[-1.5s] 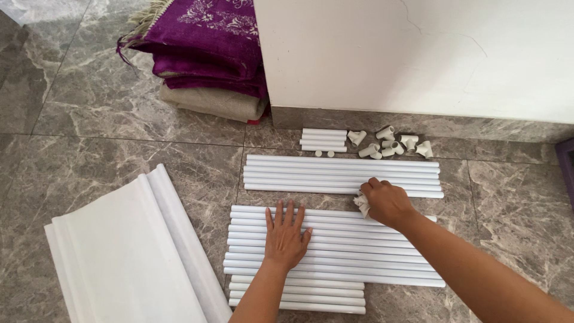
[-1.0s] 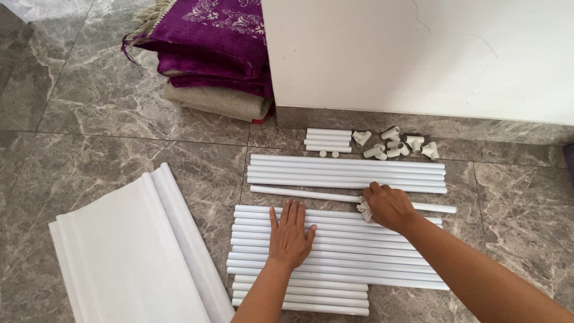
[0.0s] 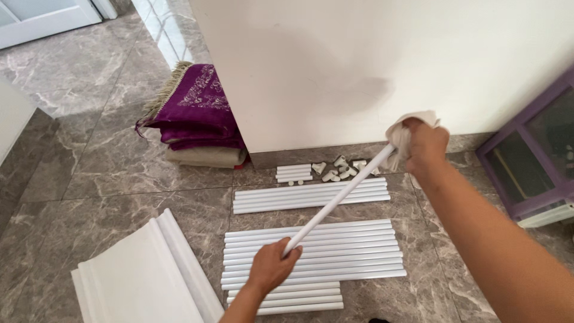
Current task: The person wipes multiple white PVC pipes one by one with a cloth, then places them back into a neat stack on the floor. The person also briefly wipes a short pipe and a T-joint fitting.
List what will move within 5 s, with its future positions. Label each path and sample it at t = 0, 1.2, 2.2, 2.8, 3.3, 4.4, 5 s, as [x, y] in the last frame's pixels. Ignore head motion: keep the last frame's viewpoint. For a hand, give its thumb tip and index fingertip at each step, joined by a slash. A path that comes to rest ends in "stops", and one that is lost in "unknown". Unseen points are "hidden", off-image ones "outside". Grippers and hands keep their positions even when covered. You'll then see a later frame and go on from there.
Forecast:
off-white cloth: [405, 135] [371, 215] [333, 215] [313, 227] [330, 230] [329, 220] [313, 208]
long white PVC pipe: [345, 191] [226, 187] [231, 188] [285, 215] [310, 221] [303, 224] [303, 224]
long white PVC pipe: [311, 205] [311, 205] [311, 205] [311, 205] [311, 205] [312, 211] [293, 183]
left hand: [301, 246]/[293, 253] [196, 179]/[211, 179] [214, 177]/[220, 180] [275, 207]/[284, 215] [298, 227]/[286, 212] [296, 241]/[286, 227] [316, 229]/[304, 210]
right hand: [409, 119]/[403, 122] [375, 224]/[358, 200] [339, 213]/[334, 207] [322, 230]/[307, 212] [342, 233]/[324, 220] [337, 222]/[333, 210] [310, 213]/[311, 194]

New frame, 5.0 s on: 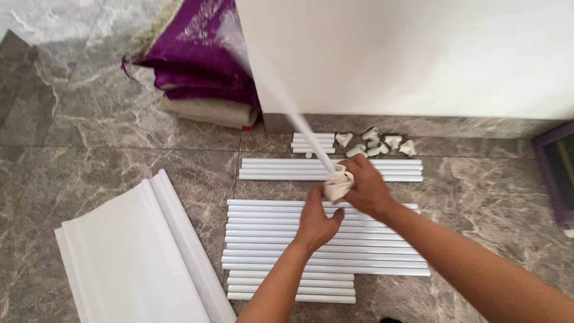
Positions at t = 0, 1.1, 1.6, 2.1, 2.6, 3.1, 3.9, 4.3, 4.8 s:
off-white cloth: [338, 184] [375, 119] [336, 198] [378, 183] [327, 202] [347, 204] [346, 191] [345, 195] [347, 196]
long white PVC pipe: [321, 154] [398, 110] [306, 175] [255, 167] [300, 181] [339, 193] [325, 197] stops
left hand: [338, 208]/[326, 185] [344, 211]/[336, 216] [294, 153]/[307, 157] [236, 153]/[250, 161] [276, 166]/[285, 171] [308, 200]/[292, 186] unknown
right hand: [334, 190]/[337, 168] [378, 114]/[377, 111] [350, 195]/[345, 179] [396, 173]/[387, 171] [342, 202]/[326, 179] [352, 198]/[343, 191] [358, 189]/[351, 179] stops

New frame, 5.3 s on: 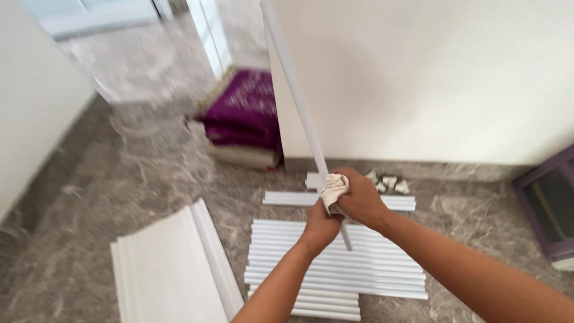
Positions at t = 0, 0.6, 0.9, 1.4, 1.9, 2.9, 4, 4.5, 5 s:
off-white cloth: [335, 191] [324, 169] [455, 110] [295, 188] [306, 228] [334, 225] [348, 242] [354, 228] [354, 230]
long white PVC pipe: [318, 160] [399, 143] [385, 206] [331, 155] [248, 213] [293, 204] [332, 222] stops
left hand: [346, 210]/[343, 193] [320, 232]/[299, 242] [297, 259]/[280, 265] [322, 242]/[322, 224] [221, 176]/[232, 180] [286, 191]/[293, 198] [314, 238]/[306, 223] stops
right hand: [335, 194]/[330, 176] [346, 149]/[336, 149] [498, 82]/[469, 90] [307, 180]/[317, 160] [309, 225]/[308, 213] [341, 223]/[325, 206] [355, 237]/[341, 227] [365, 229]/[357, 216] [365, 230]/[358, 217]

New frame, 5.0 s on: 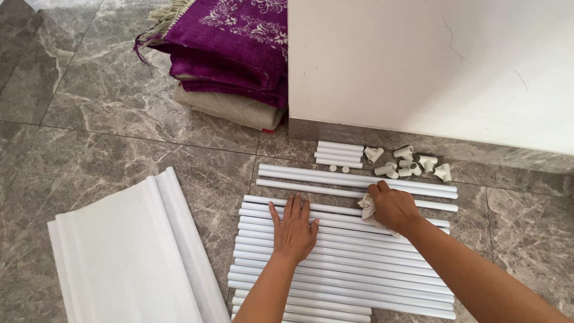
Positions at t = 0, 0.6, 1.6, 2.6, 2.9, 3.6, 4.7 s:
off-white cloth: [368, 208] [376, 207] [315, 210] [316, 245] outside [320, 285] [444, 218]
long white PVC pipe: [357, 195] [361, 191] [572, 134] [454, 242] outside [258, 312] [67, 315]
left hand: [316, 220]/[305, 200] [325, 213]/[312, 194] [315, 300]/[292, 295] [316, 291]/outside [308, 292]/outside outside/[47, 259] outside
right hand: [382, 211]/[374, 192] [386, 207]/[382, 188] [371, 177]/[366, 137] [355, 232]/[354, 174] outside [334, 273]/[335, 269] [454, 206]/[458, 189]

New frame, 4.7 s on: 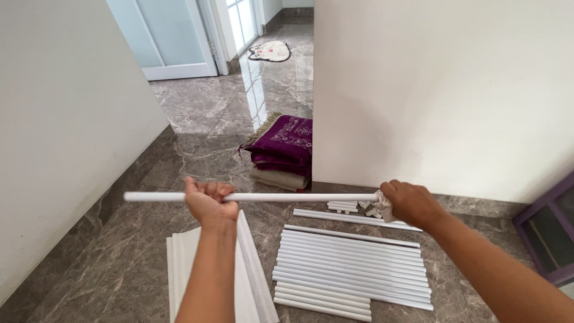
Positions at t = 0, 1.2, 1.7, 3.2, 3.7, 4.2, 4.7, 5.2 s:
off-white cloth: [383, 206] [385, 228] [372, 245] [372, 246] [371, 231] [370, 195] [434, 136] [361, 180]
long white PVC pipe: [260, 197] [347, 203] [360, 220] [346, 225] [349, 212] stops
long white PVC pipe: [357, 222] [357, 222] [357, 222] [362, 234] [352, 210] [393, 163] [391, 169] [371, 160]
left hand: [186, 182]/[202, 195] [300, 195]/[303, 203] [334, 233]/[339, 220] [332, 242]/[334, 238] [346, 237]/[342, 226] [368, 212]/[361, 206] [348, 205]/[342, 222] [346, 179]/[361, 202]
right hand: [387, 201]/[384, 192] [392, 224]/[377, 212] [379, 242]/[365, 233] [381, 243]/[375, 236] [378, 232]/[374, 223] [370, 190]/[366, 190] [441, 120]/[433, 121] [357, 179]/[362, 179]

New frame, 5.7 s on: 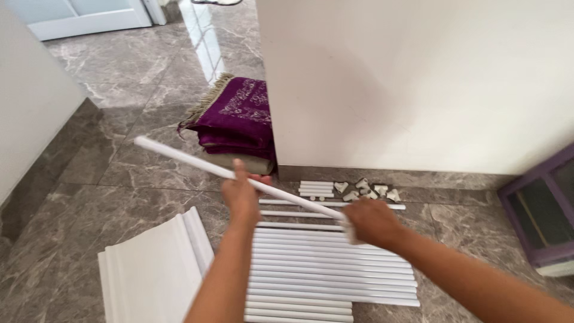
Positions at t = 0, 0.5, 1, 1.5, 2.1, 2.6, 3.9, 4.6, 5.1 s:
off-white cloth: [349, 229] [337, 213] [350, 223] [338, 232] [336, 221] [339, 228] [423, 107] [381, 114] [284, 214]
long white PVC pipe: [265, 188] [280, 208] [335, 207] [322, 215] [318, 219] stops
long white PVC pipe: [330, 204] [330, 204] [330, 204] [330, 204] [327, 201] [331, 209] [387, 178] [361, 181] [247, 206]
left hand: [237, 165]/[252, 177] [245, 186]/[266, 198] [281, 210]/[274, 219] [307, 229]/[303, 210] [306, 235]/[302, 222] [306, 233]/[300, 221] [277, 235]/[262, 240] [315, 233]/[299, 244] [244, 164]/[256, 167]
right hand: [353, 224]/[348, 216] [344, 220]/[331, 202] [356, 216]/[342, 207] [343, 226]/[332, 218] [344, 217]/[339, 210] [346, 222]/[342, 214] [446, 74]/[429, 84] [370, 102]/[369, 104] [298, 204]/[291, 187]

